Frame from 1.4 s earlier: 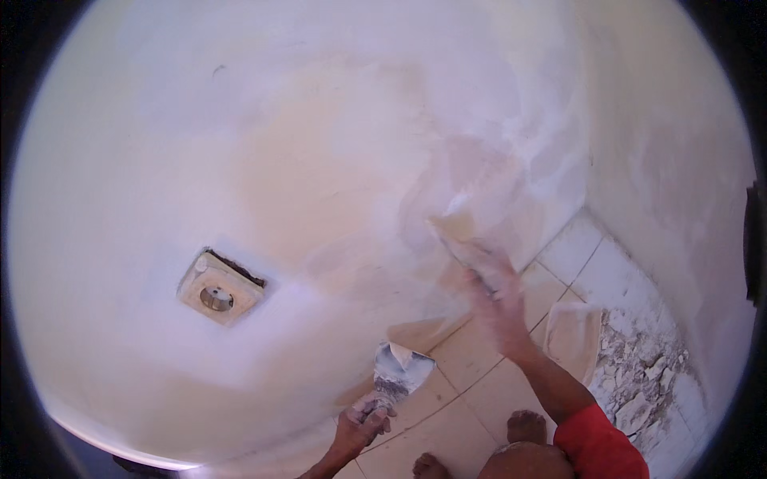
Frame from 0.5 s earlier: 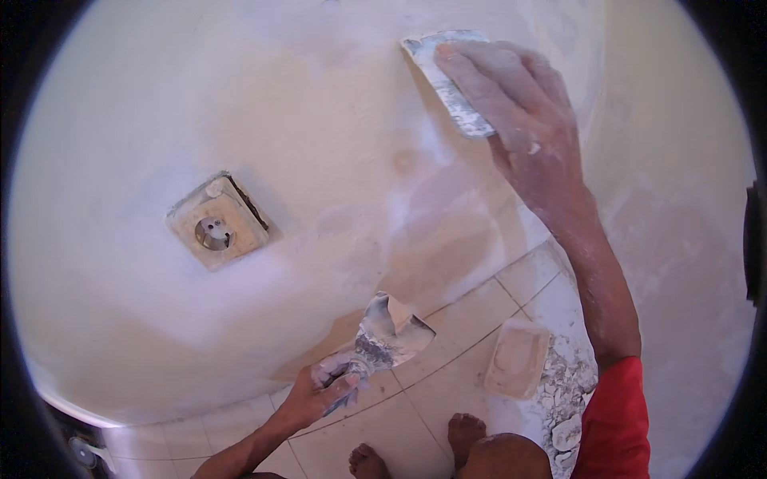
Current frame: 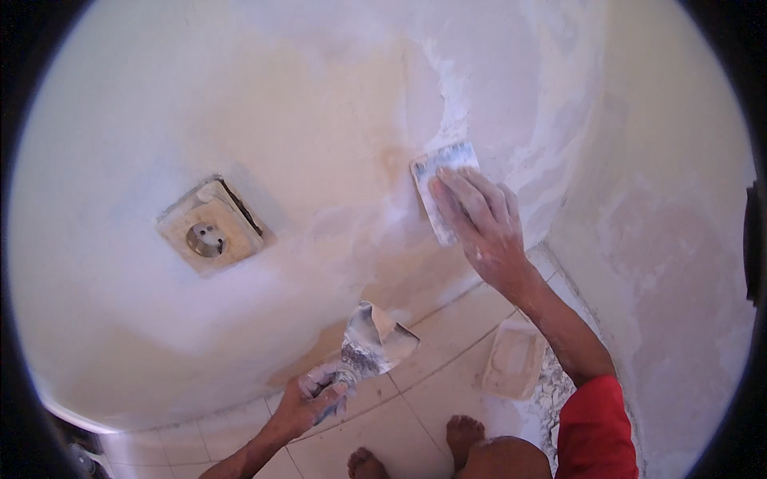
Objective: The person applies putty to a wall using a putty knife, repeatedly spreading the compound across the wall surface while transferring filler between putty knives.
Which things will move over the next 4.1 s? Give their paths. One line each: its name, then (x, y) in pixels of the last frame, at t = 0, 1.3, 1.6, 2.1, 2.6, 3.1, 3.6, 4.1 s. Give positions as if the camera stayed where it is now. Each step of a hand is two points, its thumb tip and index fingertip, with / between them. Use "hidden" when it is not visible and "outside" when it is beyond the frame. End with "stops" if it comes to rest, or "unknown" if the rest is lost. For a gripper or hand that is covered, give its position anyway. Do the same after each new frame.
wide putty knife with dark handle: (364, 354) (332, 353) (320, 338) (320, 340) (320, 333) (319, 341) stops
rectangular putty-covered scraper: (451, 192) (507, 94) (464, 245) (402, 336) (501, 79) (494, 92) (443, 111) (426, 103)
left hand: (346, 385)/(350, 375) (309, 383)/(315, 373) (298, 372)/(302, 354) (305, 384)/(304, 360) (302, 373)/(302, 354) (303, 377)/(303, 362) stops
right hand: (464, 220)/(439, 186) (507, 138)/(499, 71) (463, 256)/(456, 217) (424, 362)/(388, 341) (506, 109)/(510, 48) (494, 122)/(503, 59) (454, 143)/(437, 92) (441, 127)/(426, 78)

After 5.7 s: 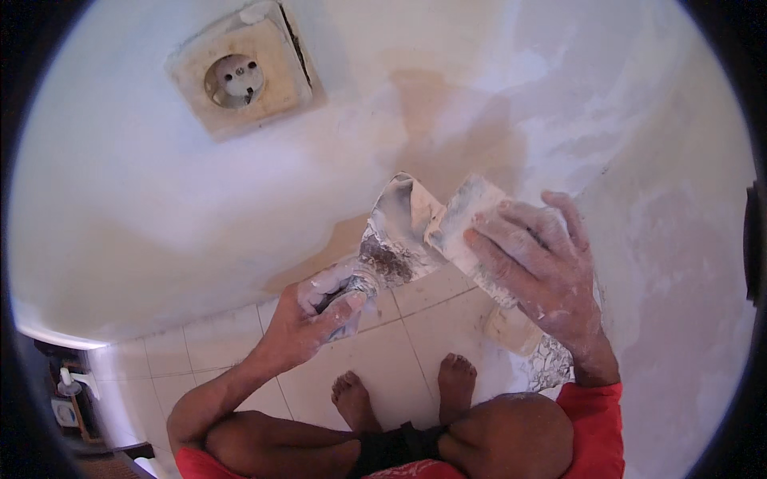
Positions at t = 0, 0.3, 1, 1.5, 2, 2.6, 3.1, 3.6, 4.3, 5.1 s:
wide putty knife with dark handle: (386, 254) (373, 279) (377, 284) (378, 283) (376, 285) (373, 288) (378, 285) (379, 284) (407, 261) (386, 262)
rectangular putty-covered scraper: (485, 239) (595, 190) (556, 125) (532, 107) (564, 104) (542, 105) (513, 102) (526, 81) (493, 256) (525, 118)
left hand: (358, 293)/(367, 283) (354, 319)/(354, 312) (357, 320)/(360, 304) (358, 318)/(361, 312) (358, 318)/(360, 310) (353, 317)/(357, 307) (359, 317)/(360, 314) (356, 317)/(361, 309) (386, 301)/(388, 283) (368, 298)/(367, 282)
right hand: (502, 269)/(482, 239) (582, 218)/(584, 181) (559, 155)/(571, 106) (538, 145)/(542, 93) (562, 127)/(576, 87) (544, 125)/(566, 73) (521, 137)/(519, 86) (521, 116)/(535, 64) (499, 282)/(487, 251) (526, 145)/(528, 109)

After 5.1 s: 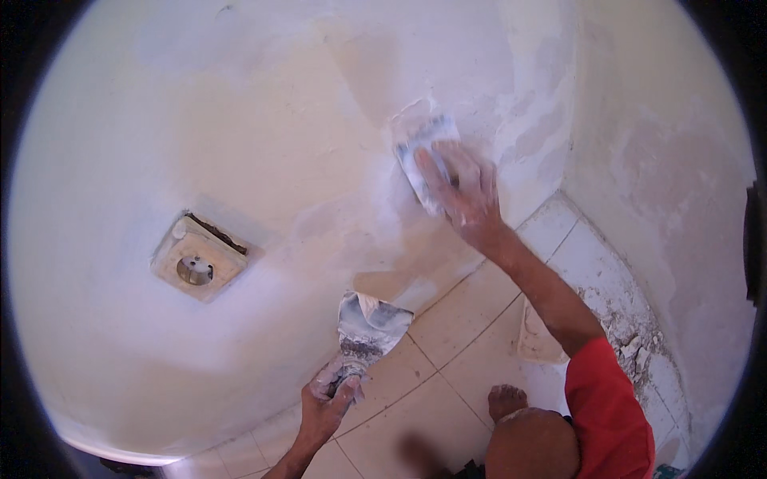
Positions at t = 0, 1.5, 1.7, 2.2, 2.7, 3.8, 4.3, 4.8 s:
wide putty knife with dark handle: (363, 342) (372, 341) (372, 344) (372, 344) (374, 344) (378, 342) (385, 340) (376, 341)
rectangular putty-covered scraper: (429, 163) (438, 208) (442, 129) (456, 162) (494, 79) (475, 173) (444, 283) (484, 288)
left hand: (354, 378)/(354, 363) (362, 375)/(363, 358) (361, 377)/(361, 360) (364, 376)/(365, 365) (363, 375)/(367, 365) (366, 374)/(370, 367) (369, 372)/(378, 360) (368, 381)/(368, 364)
right hand: (446, 185)/(423, 156) (453, 219)/(424, 191) (458, 159)/(432, 118) (469, 188)/(449, 150) (502, 106)/(497, 59) (481, 193)/(469, 161) (457, 292)/(441, 277) (504, 299)/(478, 276)

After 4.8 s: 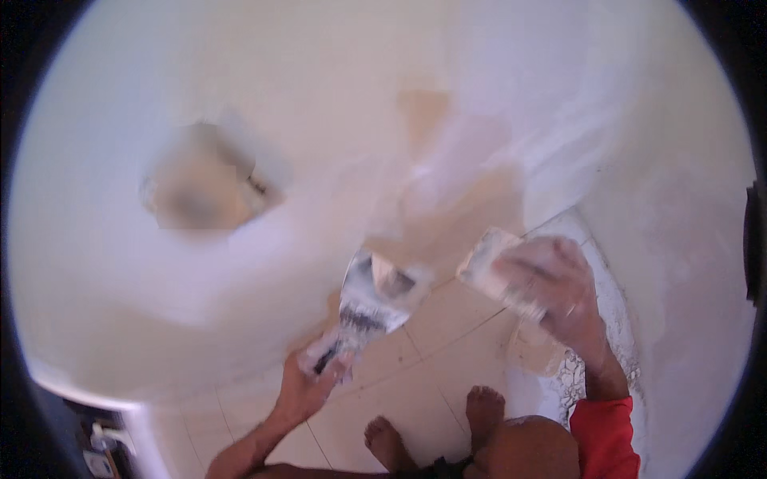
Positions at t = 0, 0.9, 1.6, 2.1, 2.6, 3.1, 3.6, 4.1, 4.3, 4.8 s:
wide putty knife with dark handle: (367, 311) (357, 317) (355, 318) (358, 316) (356, 319) (356, 319) (359, 318) (357, 319) (357, 320) (374, 297)
rectangular putty-covered scraper: (506, 274) (508, 86) (487, 160) (564, 115) (502, 88) (553, 48) (573, 78) (563, 86) (535, 144) (520, 245)
left hand: (350, 356)/(353, 336) (338, 353)/(344, 341) (338, 353)/(343, 346) (340, 350)/(345, 348) (338, 350)/(342, 352) (338, 353)/(342, 345) (341, 349)/(347, 349) (338, 353)/(344, 343) (336, 354)/(343, 342) (352, 347)/(351, 320)
right hand: (523, 291)/(504, 259) (500, 119)/(521, 63) (491, 184)/(492, 135) (567, 130)/(570, 94) (516, 125)/(517, 66) (543, 85)/(565, 34) (566, 121)/(578, 66) (566, 117)/(571, 72) (546, 157)/(541, 119) (536, 249)/(528, 238)

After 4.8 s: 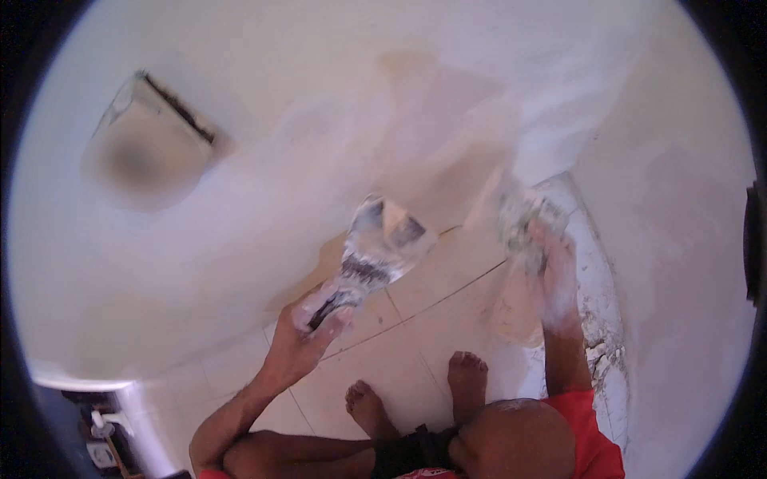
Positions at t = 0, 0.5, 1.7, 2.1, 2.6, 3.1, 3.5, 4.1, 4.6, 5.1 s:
wide putty knife with dark handle: (369, 263) (383, 272) (391, 299) (360, 313) (363, 316) (361, 315) (361, 316) (361, 316) (357, 301) (382, 292)
rectangular putty-covered scraper: (518, 218) (448, 269) (460, 292) (603, 147) (498, 107) (598, 76) (550, 62) (605, 68) (496, 161) (462, 263)
left hand: (347, 316)/(344, 287) (349, 325)/(369, 285) (358, 346)/(369, 317) (345, 348)/(346, 329) (349, 351)/(348, 331) (346, 353)/(342, 335) (342, 351)/(341, 335) (342, 352)/(341, 332) (344, 339)/(343, 323) (349, 327)/(371, 306)
right hand: (534, 224)/(526, 212) (463, 271)/(445, 254) (474, 299)/(465, 285) (585, 163)/(590, 132) (501, 134)/(523, 90) (583, 95)/(605, 65) (542, 93)/(567, 44) (590, 87)/(609, 58) (507, 191)/(501, 144) (480, 262)/(474, 244)

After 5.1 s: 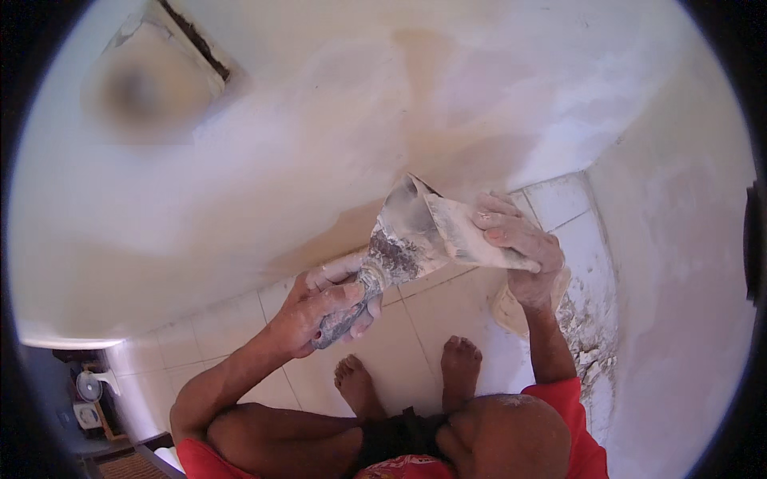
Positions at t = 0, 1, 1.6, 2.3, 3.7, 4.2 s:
wide putty knife with dark handle: (393, 254) (361, 263) (363, 268) (345, 259) (291, 281) (287, 274)
rectangular putty-covered scraper: (479, 236) (613, 154) (548, 120) (604, 84) (606, 99) (556, 227)
left hand: (355, 287)/(380, 269) (342, 302)/(341, 284) (343, 305)/(340, 288) (318, 297)/(318, 275) (266, 330)/(267, 316) (267, 328)/(269, 299)
right hand: (497, 239)/(494, 219) (586, 165)/(609, 130) (547, 140)/(568, 107) (586, 93)/(612, 72) (577, 110)/(603, 85) (549, 234)/(542, 218)

